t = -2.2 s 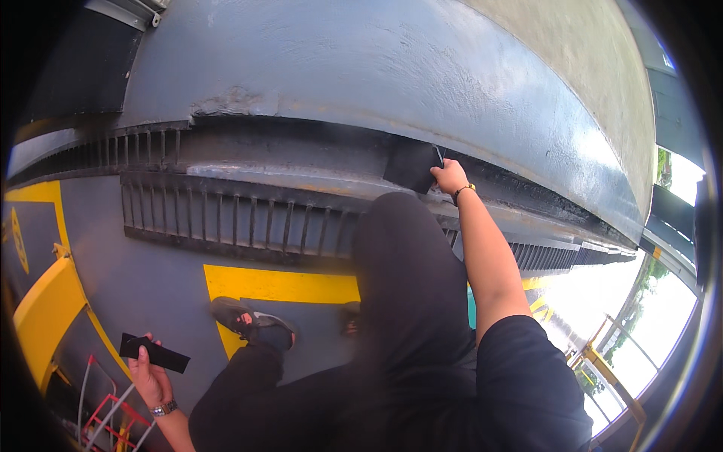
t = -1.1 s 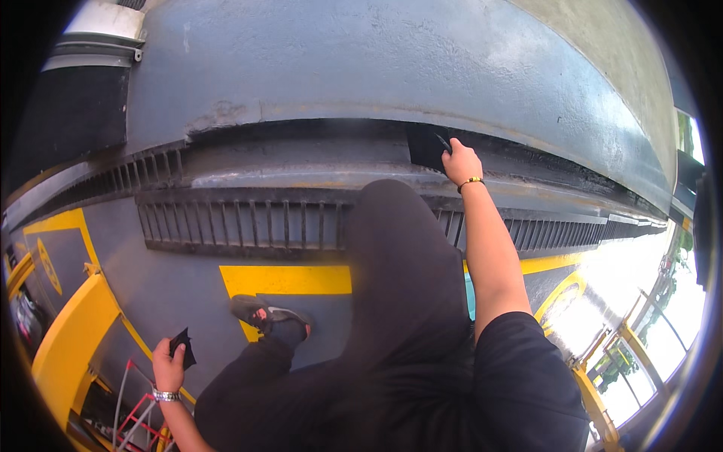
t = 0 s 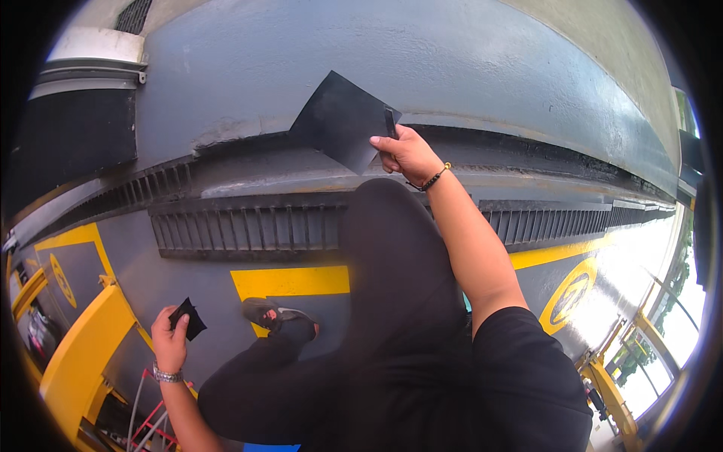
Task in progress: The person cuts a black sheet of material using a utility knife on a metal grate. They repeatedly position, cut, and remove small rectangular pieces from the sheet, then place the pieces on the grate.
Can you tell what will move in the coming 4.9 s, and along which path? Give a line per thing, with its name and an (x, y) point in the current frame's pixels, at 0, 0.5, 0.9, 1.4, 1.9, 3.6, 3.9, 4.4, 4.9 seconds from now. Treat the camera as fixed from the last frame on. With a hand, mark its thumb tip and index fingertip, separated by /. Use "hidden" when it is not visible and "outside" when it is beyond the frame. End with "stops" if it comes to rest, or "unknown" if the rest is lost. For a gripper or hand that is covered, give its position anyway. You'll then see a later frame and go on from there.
square black sheet: (343, 121) (365, 121) (241, 177) (285, 195) (402, 141) (398, 145) (397, 146) (414, 128) (366, 141)
wide black rectangular offcut: (188, 320) (201, 326) (254, 248) (259, 254) (208, 335) (236, 323) (233, 325) (196, 346) (197, 357)
black and yellow utility knife: (391, 125) (409, 125) (310, 174) (332, 149) (432, 154) (424, 138) (425, 138) (450, 124) (395, 127)
left hand: (186, 318)/(182, 314) (198, 325)/(193, 320) (244, 245)/(245, 225) (254, 239)/(256, 224) (198, 329)/(196, 312) (236, 323)/(233, 318) (234, 325)/(232, 314) (199, 339)/(193, 324) (200, 355)/(195, 344)
right hand: (373, 139)/(379, 141) (387, 133)/(390, 135) (286, 199)/(294, 197) (323, 167)/(329, 161) (423, 154)/(427, 156) (415, 148)/(424, 144) (418, 149)/(424, 145) (434, 132)/(437, 134) (383, 142)/(387, 141)

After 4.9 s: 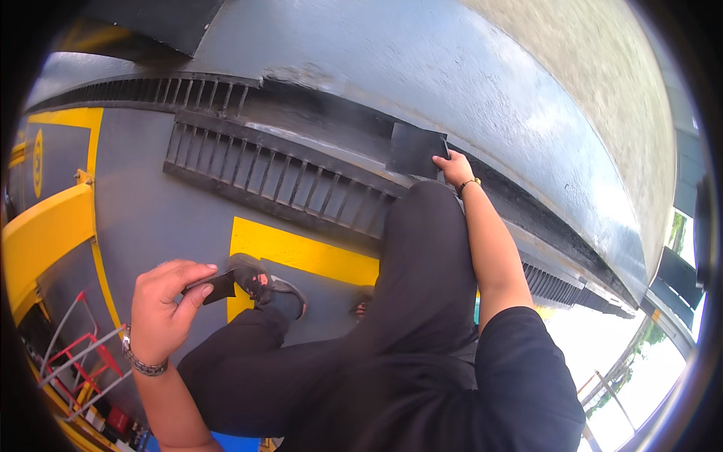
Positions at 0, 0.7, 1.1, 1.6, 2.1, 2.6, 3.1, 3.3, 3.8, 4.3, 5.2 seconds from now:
square black sheet: (416, 150) (405, 141) (304, 125) (244, 198) (239, 206) (246, 200) (248, 197) (247, 198) (248, 200) (246, 202) hidden
wide black rectangular offcut: (215, 287) (215, 276) (158, 253) (204, 259) stops
black and yellow utility knife: (445, 149) (441, 146) (368, 127) (279, 188) (261, 210) (276, 178) (273, 184) (265, 188) (243, 185) (237, 190) (225, 185)
left hand: (205, 289)/(208, 271) (197, 277)/(200, 260) (148, 250)/(147, 249) (198, 252)/(182, 253) (253, 220)/(224, 195) (262, 216)/(228, 191) (264, 209)/(229, 186) (264, 208)/(228, 190) (263, 212)/(229, 191) (261, 211)/(229, 190) (257, 208)/(225, 184)
right hand: (431, 156)/(432, 158) (426, 152)/(432, 156) (348, 148)/(357, 154) (272, 205)/(275, 207) (257, 225)/(259, 228) (271, 190)/(282, 183) (269, 195)/(279, 186) (263, 198)/(273, 186) (253, 194)/(247, 177) (253, 201)/(233, 177) (242, 199)/(228, 182)

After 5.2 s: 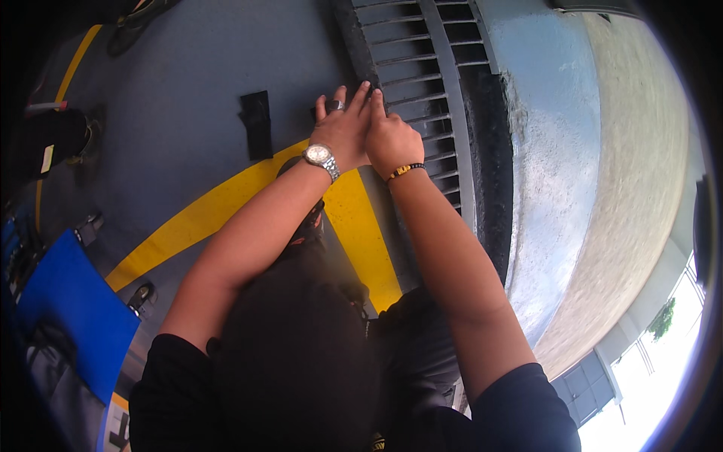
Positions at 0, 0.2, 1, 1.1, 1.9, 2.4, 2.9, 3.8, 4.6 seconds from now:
black and yellow utility knife: (376, 93) (376, 91) (377, 97) (377, 97) (380, 116) (386, 127) (389, 139) (398, 164) (381, 98)
right hand: (376, 126)/(379, 93) (378, 125)/(380, 93) (378, 133)/(380, 99) (379, 134)/(380, 100) (377, 154)/(383, 117) (385, 162)/(387, 128) (391, 176)/(391, 141) (399, 202)/(400, 166) (387, 112)/(385, 93)

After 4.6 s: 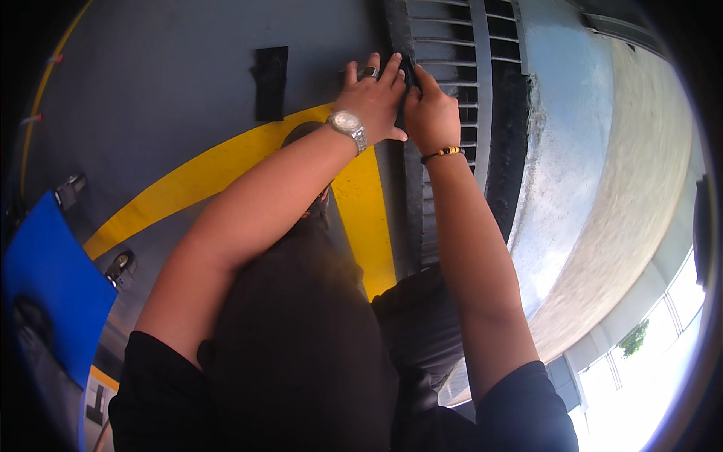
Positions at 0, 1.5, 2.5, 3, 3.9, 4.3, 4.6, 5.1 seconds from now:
square black sheet: (400, 104) (387, 99) (404, 112) (415, 106) (378, 90) stops
black and yellow utility knife: (411, 75) (410, 88) (418, 147) (448, 168) (473, 128) (470, 158) (366, 169) (280, 101)
thin black strip: hidden hidden (433, 106) (433, 106) (445, 106) (446, 109) (270, 58) (283, 75)
left hand: (400, 131)/(401, 72) (400, 123)/(401, 72) (401, 132)/(398, 71) (397, 133)/(400, 71) (408, 113)/(415, 98) (405, 94)/(406, 93) (256, 84)/(250, 79) (276, 87)/(280, 86)
right hand: (416, 90)/(416, 70) (415, 104)/(416, 86) (417, 176)/(421, 148) (441, 170)/(447, 162) (460, 127)/(460, 130) (452, 161)/(456, 150) (368, 183)/(372, 168) (372, 141)/(368, 152)

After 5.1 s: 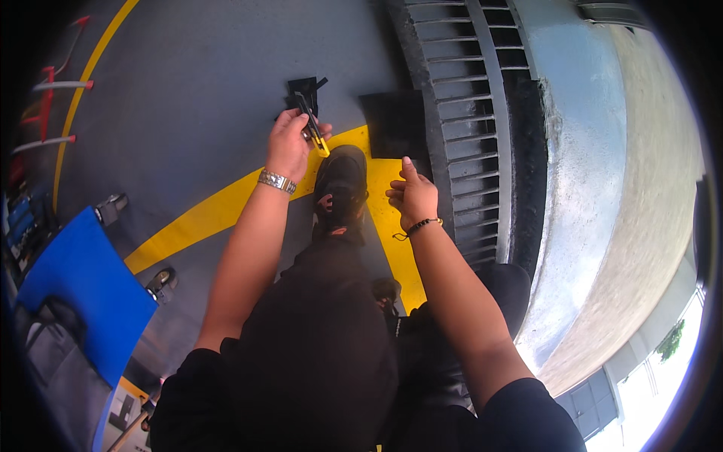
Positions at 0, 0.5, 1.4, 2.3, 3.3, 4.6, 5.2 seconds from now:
square black sheet: (393, 124) (438, 151) (511, 247) (510, 253) (507, 316) (544, 287) (495, 220)
black and yellow utility knife: (313, 128) (299, 107) (302, 116) stops
left hand: (308, 115)/(312, 113) (303, 123)/(293, 111) (324, 179)/(327, 167) (321, 172)/(321, 159) (313, 158)/(312, 148) (316, 164)/(318, 154) (328, 175)/(332, 162)
right hand: (400, 160)/(398, 171) (469, 176)/(461, 173) (509, 266)/(509, 267) (509, 268)/(508, 267) (502, 326)/(501, 326) (537, 303)/(536, 300) (503, 242)/(501, 232)

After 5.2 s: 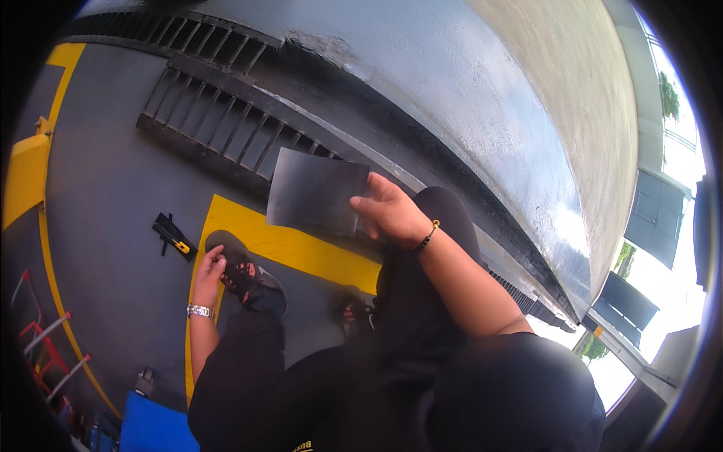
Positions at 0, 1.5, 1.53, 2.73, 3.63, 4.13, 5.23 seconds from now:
square black sheet: (317, 193) (216, 191) (222, 185) (233, 170) stops
black and yellow utility knife: (175, 241) (267, 175) (282, 165) (247, 161) (216, 156) stops
left hand: (222, 261)/(221, 248) (220, 209)/(195, 186) (227, 203)/(201, 180) (253, 194)/(218, 162) (255, 193)/(221, 162) (255, 188)/(225, 160) (249, 187)/(223, 162)
right hand: (350, 199)/(348, 190) (278, 193)/(275, 182) (289, 186)/(286, 181) (246, 171)/(250, 156) (232, 166)/(220, 147) (232, 168)/(221, 150) (243, 177)/(229, 156)

